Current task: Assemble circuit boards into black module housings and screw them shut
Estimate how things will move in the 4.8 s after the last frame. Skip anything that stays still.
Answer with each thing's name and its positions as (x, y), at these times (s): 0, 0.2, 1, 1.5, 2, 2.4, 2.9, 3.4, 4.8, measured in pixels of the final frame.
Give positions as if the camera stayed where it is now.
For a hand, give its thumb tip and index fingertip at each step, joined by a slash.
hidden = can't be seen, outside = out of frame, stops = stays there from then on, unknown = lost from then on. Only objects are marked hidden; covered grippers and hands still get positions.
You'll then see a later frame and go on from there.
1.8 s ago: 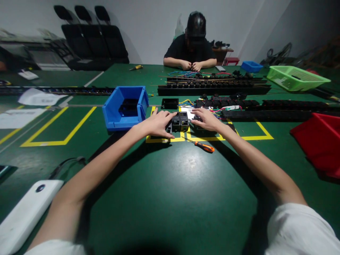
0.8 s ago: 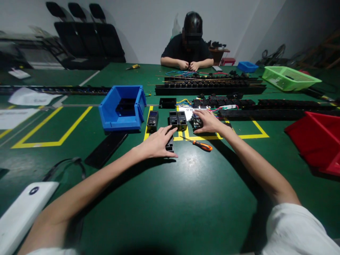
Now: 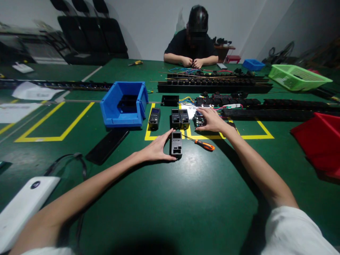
circuit board with display: (200, 120) (199, 120) (201, 125) (193, 146) (189, 147) (187, 146) (188, 147) stops
left hand: (175, 160)/(174, 128) (175, 160)/(174, 129) (174, 160)/(173, 128) (175, 161)/(174, 129) (175, 164)/(176, 131) (176, 163)/(176, 130) (157, 145)/(155, 132) (122, 143)/(111, 130) (124, 144)/(112, 130)
right hand: (197, 130)/(196, 109) (197, 130)/(196, 110) (197, 136)/(197, 114) (191, 161)/(187, 131) (184, 161)/(183, 133) (191, 159)/(190, 143) stops

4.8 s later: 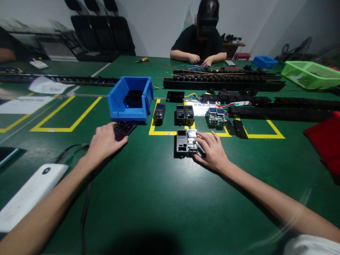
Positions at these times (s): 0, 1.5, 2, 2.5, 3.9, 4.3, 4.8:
black module housing: (182, 142) (182, 143) (182, 145) (182, 148) stops
left hand: (128, 137)/(117, 123) (181, 160)/(182, 128) (179, 163)/(183, 131) (179, 167)/(184, 134) (180, 166)/(184, 134) (179, 166)/(185, 138) (180, 165)/(186, 137)
right hand: (195, 153)/(194, 140) (196, 157)/(193, 148) (196, 159)/(193, 149) (194, 160)/(194, 142) (193, 161)/(189, 144) (193, 160)/(190, 142) (241, 137)/(241, 133)

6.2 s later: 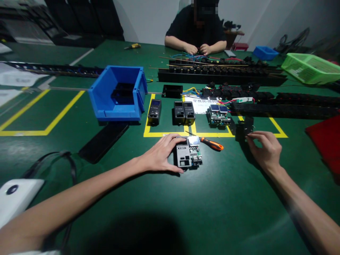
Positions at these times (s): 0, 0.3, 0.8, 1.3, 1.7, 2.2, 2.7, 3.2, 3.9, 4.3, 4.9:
flat black cover plate: (241, 131) (230, 137) (194, 150) (182, 166) (182, 169) (180, 186) (183, 188) (184, 186) (184, 184) (185, 184) (190, 193)
left hand: (181, 174)/(187, 140) (181, 175)/(187, 139) (179, 160)/(178, 136) (176, 172)/(182, 154) (181, 181)/(187, 161) (186, 195)/(194, 174) (190, 207)/(197, 179) (190, 212)/(194, 189) (191, 207)/(192, 189) (192, 208)/(193, 190) (188, 205)/(198, 188)
right hand: (248, 139)/(248, 136) (235, 151)/(234, 150) (209, 160)/(214, 158) (198, 167)/(205, 167) (197, 176)/(201, 163) (192, 194)/(187, 190) (202, 204)/(189, 199) (193, 205)/(190, 196) (195, 201)/(190, 194) (195, 202)/(190, 197) (223, 137)/(222, 137)

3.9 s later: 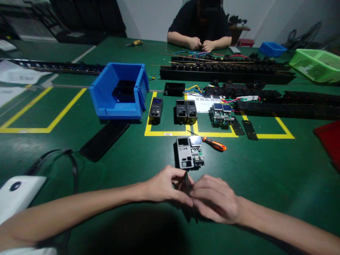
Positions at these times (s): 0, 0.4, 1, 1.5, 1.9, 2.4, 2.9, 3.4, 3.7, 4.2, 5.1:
flat black cover plate: (185, 186) (186, 186) (191, 196) (193, 197) (183, 196) (181, 191) (186, 170) (168, 138) (169, 142) (170, 145) (171, 149)
left hand: (192, 210)/(193, 191) (193, 211)/(194, 192) (188, 208)/(199, 190) (190, 213)/(199, 190) (185, 216)/(199, 195) (184, 198)/(194, 189) (184, 163)/(183, 160) (167, 134)/(165, 123) (168, 138)/(168, 126) (174, 150)/(178, 137) (176, 152)/(180, 137)
right hand: (196, 204)/(191, 197) (196, 204)/(191, 199) (226, 138)/(226, 137) (225, 137)/(222, 137) outside/(175, 201) (189, 218)/(183, 192) (198, 196)/(195, 178) (201, 192)/(192, 186) stops

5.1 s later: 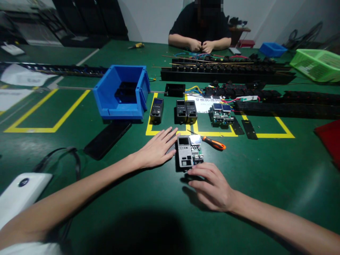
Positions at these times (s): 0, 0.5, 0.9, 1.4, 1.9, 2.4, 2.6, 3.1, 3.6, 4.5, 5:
black module housing: (185, 152) (185, 152) (185, 152) (184, 153) (183, 154) (183, 154) (183, 154) (179, 153) (178, 157) (179, 151) (171, 138)
flat black cover plate: (171, 147) (170, 146) (170, 132) stops
left hand: (176, 151)/(180, 136) (173, 150)/(179, 135) (176, 154)/(181, 132) (180, 170)/(186, 137) (179, 171)/(185, 138) (178, 171)/(185, 138) (177, 172)/(185, 139) (173, 176)/(176, 131) (171, 183)/(178, 136) (171, 145)/(185, 138) (164, 133)/(174, 125)
right hand: (198, 189)/(189, 184) (201, 171)/(196, 163) (197, 167)/(199, 144) (197, 166)/(196, 147) (196, 166)/(196, 145) (195, 167)/(194, 146) (196, 166)/(193, 146) (195, 168)/(199, 137) (195, 168)/(199, 135) (198, 166)/(203, 137) (198, 167)/(203, 137)

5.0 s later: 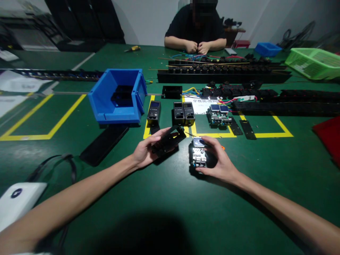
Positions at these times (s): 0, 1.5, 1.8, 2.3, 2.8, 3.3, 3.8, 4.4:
black module housing: (169, 142) (173, 154) (174, 154) (179, 158) (180, 158) (173, 156) (170, 156) (176, 159)
circuit board with display: (199, 154) (194, 162) (195, 160) stops
left hand: (161, 136)/(172, 128) (172, 143)/(182, 149) (172, 143)/(186, 149) (175, 151)/(186, 146) (177, 153)/(187, 147) (171, 147)/(185, 150) (169, 141)/(186, 148) (173, 148)/(186, 149)
right hand: (197, 170)/(201, 140) (196, 177)/(192, 149) (198, 174)/(202, 143) (199, 175)/(203, 145) (198, 175)/(202, 147) (201, 172)/(207, 145) (201, 172)/(207, 145) (200, 174)/(204, 147)

